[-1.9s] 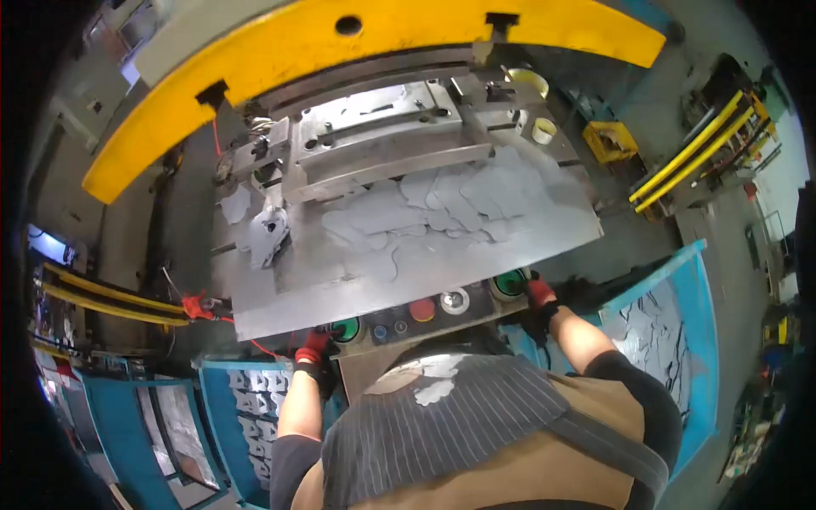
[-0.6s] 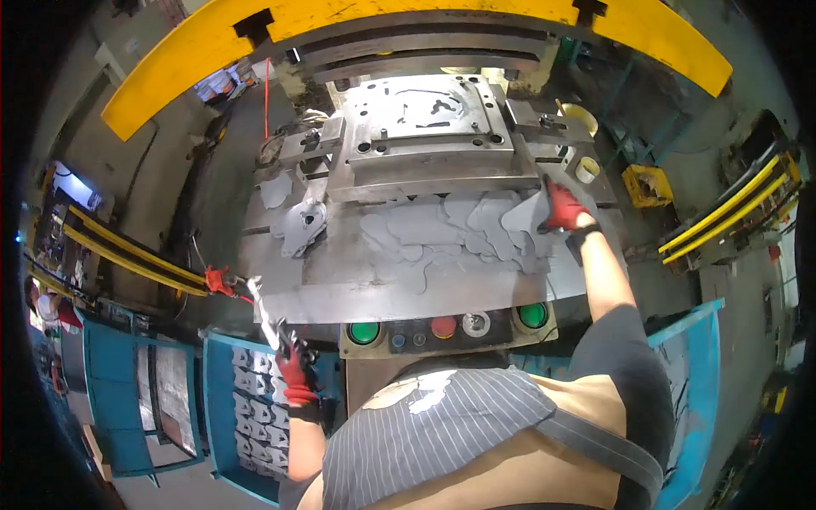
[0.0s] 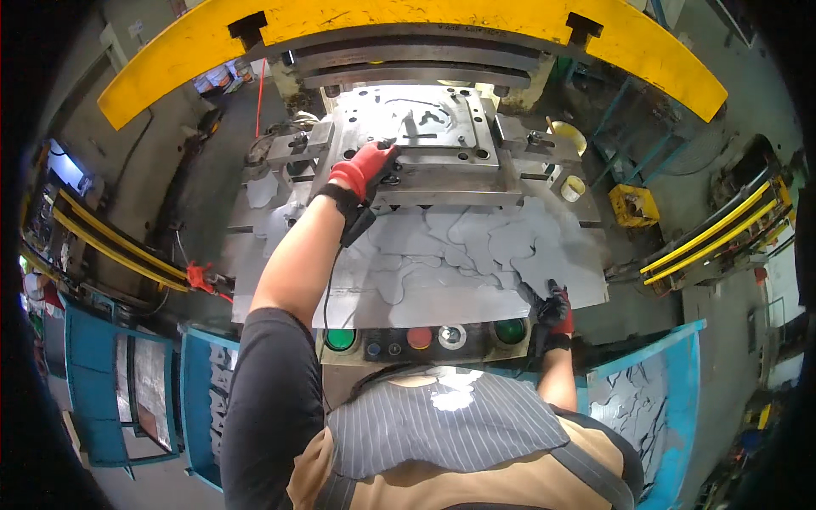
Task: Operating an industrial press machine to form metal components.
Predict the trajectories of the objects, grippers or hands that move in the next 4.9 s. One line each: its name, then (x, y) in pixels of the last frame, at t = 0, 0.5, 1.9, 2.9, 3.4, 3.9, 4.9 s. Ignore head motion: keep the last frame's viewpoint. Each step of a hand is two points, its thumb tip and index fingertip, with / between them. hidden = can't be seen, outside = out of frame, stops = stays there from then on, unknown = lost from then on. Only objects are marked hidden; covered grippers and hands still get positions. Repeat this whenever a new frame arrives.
metal tongs: (400, 131) (317, 146) (285, 219) (251, 299) (264, 273) (284, 268) (250, 312)
stamped metal plate: (418, 119) (349, 112) (288, 218) (282, 215) stops
flat gray metal plate: (541, 265) (542, 266) (502, 214) (420, 122) (416, 117) (413, 121) (421, 118)
left hand: (398, 147)/(396, 151) (314, 167)/(322, 166) (296, 244)/(294, 244) (275, 329)/(275, 317) (290, 309)/(291, 297) (310, 307)/(313, 294) (284, 334)/(283, 329)
right hand: (553, 284)/(547, 277) (540, 297)/(551, 287) (531, 236)/(529, 223) (442, 114)/(455, 106) (433, 127)/(441, 113) (423, 139)/(433, 124) (427, 141)/(427, 127)

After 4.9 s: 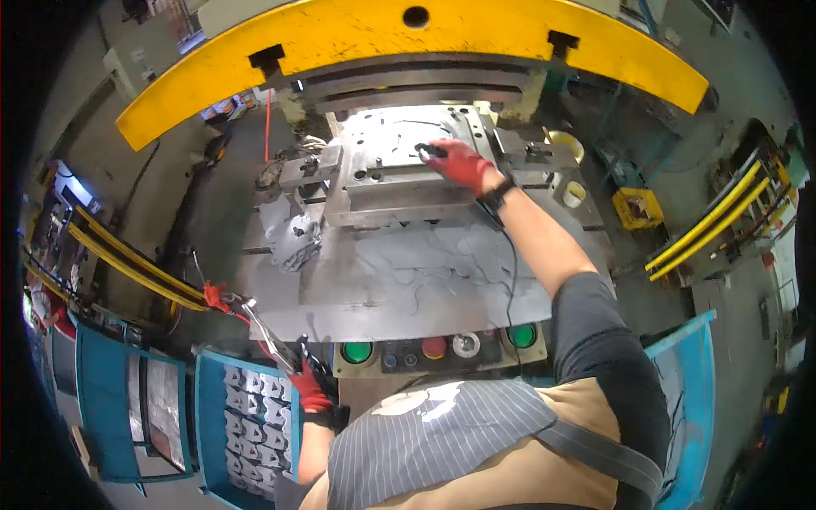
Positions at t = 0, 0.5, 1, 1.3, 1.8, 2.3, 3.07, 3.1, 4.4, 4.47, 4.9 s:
metal tongs: (267, 334) (257, 406) hidden hidden hidden hidden (398, 155) (398, 154) (279, 269) (275, 267) (260, 261)
flat gray metal plate: (418, 138) (418, 138) (418, 138) (418, 138) (418, 138) (418, 138) (419, 139) (419, 138) (298, 241) stops
left hand: (301, 354)/(300, 350) (287, 414)/(282, 415) (339, 361)/(334, 349) (347, 351)/(343, 343) (348, 356)/(344, 346) (312, 353)/(323, 352) (400, 180)/(394, 178) (403, 177)/(396, 176) (283, 284)/(288, 280) (280, 284)/(285, 279) (265, 279)/(278, 282)
right hand: (427, 161)/(426, 147) (450, 118)/(446, 104) (564, 328)/(563, 321) (534, 336)/(530, 329) (529, 335)/(527, 331) (549, 333)/(558, 324) (545, 289)/(562, 275) (545, 288)/(562, 274) (583, 258)/(583, 253) (587, 243)/(586, 237) (585, 210)/(602, 212)

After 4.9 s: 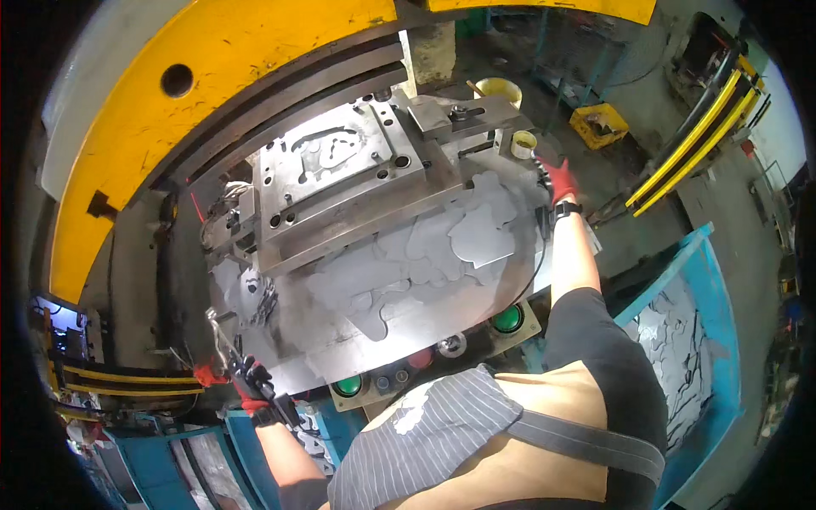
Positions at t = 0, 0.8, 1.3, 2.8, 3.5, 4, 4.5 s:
metal tongs: (223, 339) (272, 353) (274, 351) (278, 347) (273, 351) stops
flat gray metal plate: (482, 237) (482, 237) (482, 237) (482, 237) (482, 237) (482, 237) (454, 242)
thin oil brush: (533, 156) (546, 131) (357, 114) (322, 138) (556, 138) (521, 150) (523, 176)
left hand: (236, 353)/(248, 352) (303, 370)/(301, 360) (304, 368)/(303, 361) (308, 364)/(307, 360) (303, 364)/(303, 354) (300, 372)/(297, 361) (299, 363)/(299, 352)
right hand: (537, 159)/(557, 154) (573, 142)/(571, 139) (405, 106)/(395, 102) (360, 115)/(357, 115) (580, 142)/(576, 143) (525, 187)/(529, 159) (447, 246)/(464, 211)

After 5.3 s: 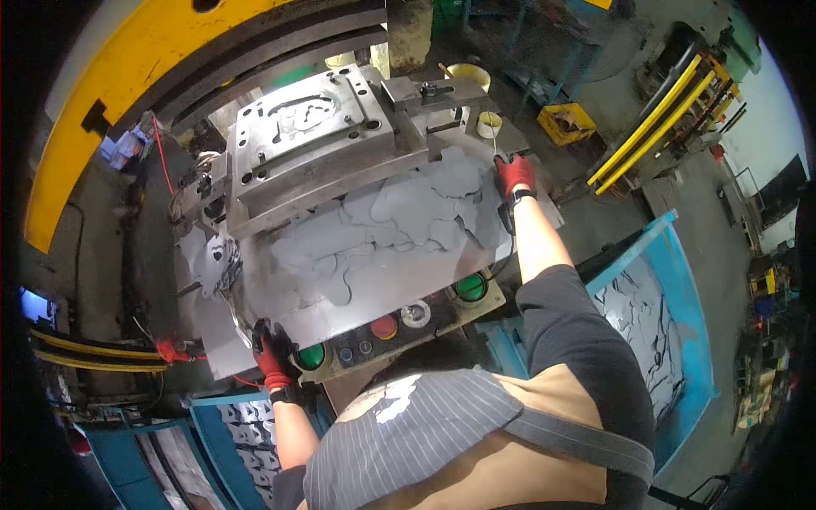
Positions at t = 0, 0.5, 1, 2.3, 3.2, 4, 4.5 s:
flat gray metal plate: (411, 208) (411, 208) (411, 208) (511, 225) (307, 107) (294, 118) (293, 120)
thin oil brush: (495, 140) (504, 123) (504, 115) hidden hidden hidden hidden
left hand: (262, 329)/(265, 322) (261, 330)/(266, 324) (266, 325)/(266, 319) (265, 326)/(268, 321) (265, 331)/(264, 323) (267, 331)/(266, 323) (290, 380)/(286, 376)
right hand: (498, 159)/(512, 158) (506, 153)/(515, 152) (515, 127)/(515, 126) (514, 244)/(537, 232) (343, 104)/(341, 96) (314, 105)/(322, 82) (502, 279)/(497, 272)

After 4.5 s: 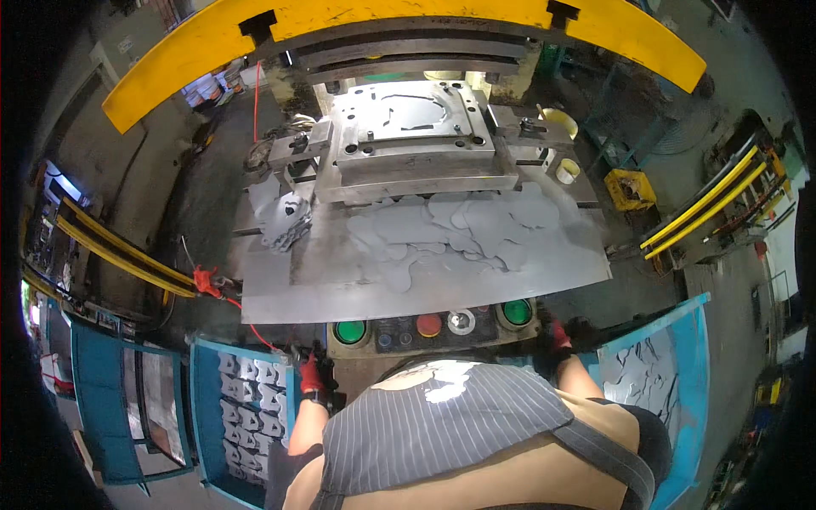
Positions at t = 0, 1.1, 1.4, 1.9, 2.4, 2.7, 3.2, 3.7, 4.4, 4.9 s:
metal tongs: hidden hidden (285, 351) (263, 358) (355, 162) (394, 126) (328, 153) (278, 242) (255, 247) (268, 294)
flat gray metal plate: (412, 111) (412, 111) (412, 111) (412, 111) (412, 111) (412, 112) (349, 118) (285, 221) stops
flat gray metal plate: hidden hidden hidden (472, 221) (548, 222) (543, 252) (527, 251) (527, 250) (483, 142) (409, 114)
left hand: (314, 350)/(310, 346) (335, 340)/(333, 336) (313, 352)/(309, 351) (292, 370)/(286, 369) (356, 202)/(358, 197) (405, 141)/(392, 140) (336, 182)/(332, 178) (284, 254)/(283, 258) (262, 257)/(265, 266) (290, 330)/(294, 328)
right hand: (544, 312)/(540, 305) (523, 307)/(524, 302) (551, 285)/(561, 277) (446, 259)/(466, 214) (553, 249)/(559, 236) (551, 274)/(542, 272) (550, 267)/(545, 276) (549, 268)/(542, 268) (517, 168)/(511, 156) (417, 116)/(434, 107)

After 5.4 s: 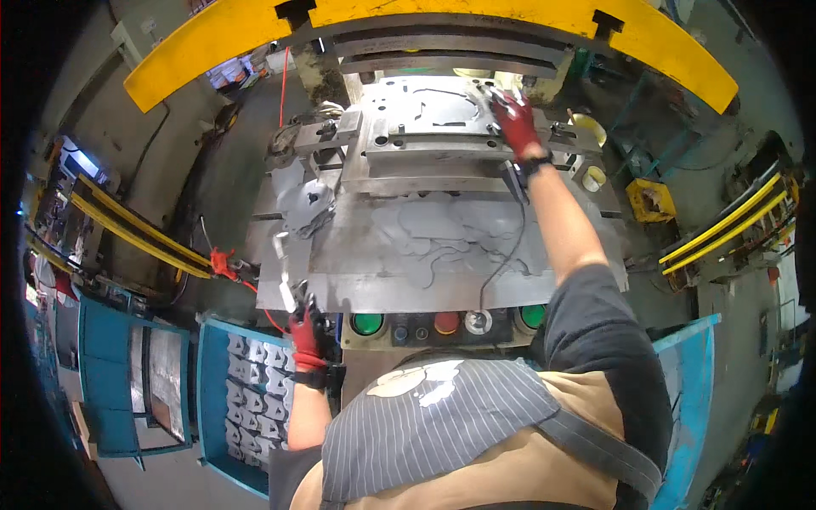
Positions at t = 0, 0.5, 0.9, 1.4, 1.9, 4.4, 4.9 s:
metal tongs: (284, 270) hidden hidden hidden hidden (298, 234) (280, 238)
flat gray metal plate: (445, 107) (445, 107) (445, 107) (445, 107) (445, 107) (310, 207) (304, 209)
flat gray metal plate: hidden hidden hidden hidden hidden (568, 248) (553, 190)
left hand: (307, 309)/(307, 301) (338, 336)/(335, 327) (354, 331)/(352, 319) (345, 329)/(344, 311) (317, 359)/(311, 350) (301, 244)/(308, 248) (289, 275)/(297, 263)
right hand: (494, 107)/(503, 92) (557, 320)/(557, 310) (542, 326)/(539, 318) (536, 319)/(534, 311) (591, 277)/(604, 267) (577, 275)/(573, 268) (579, 229)/(579, 212)

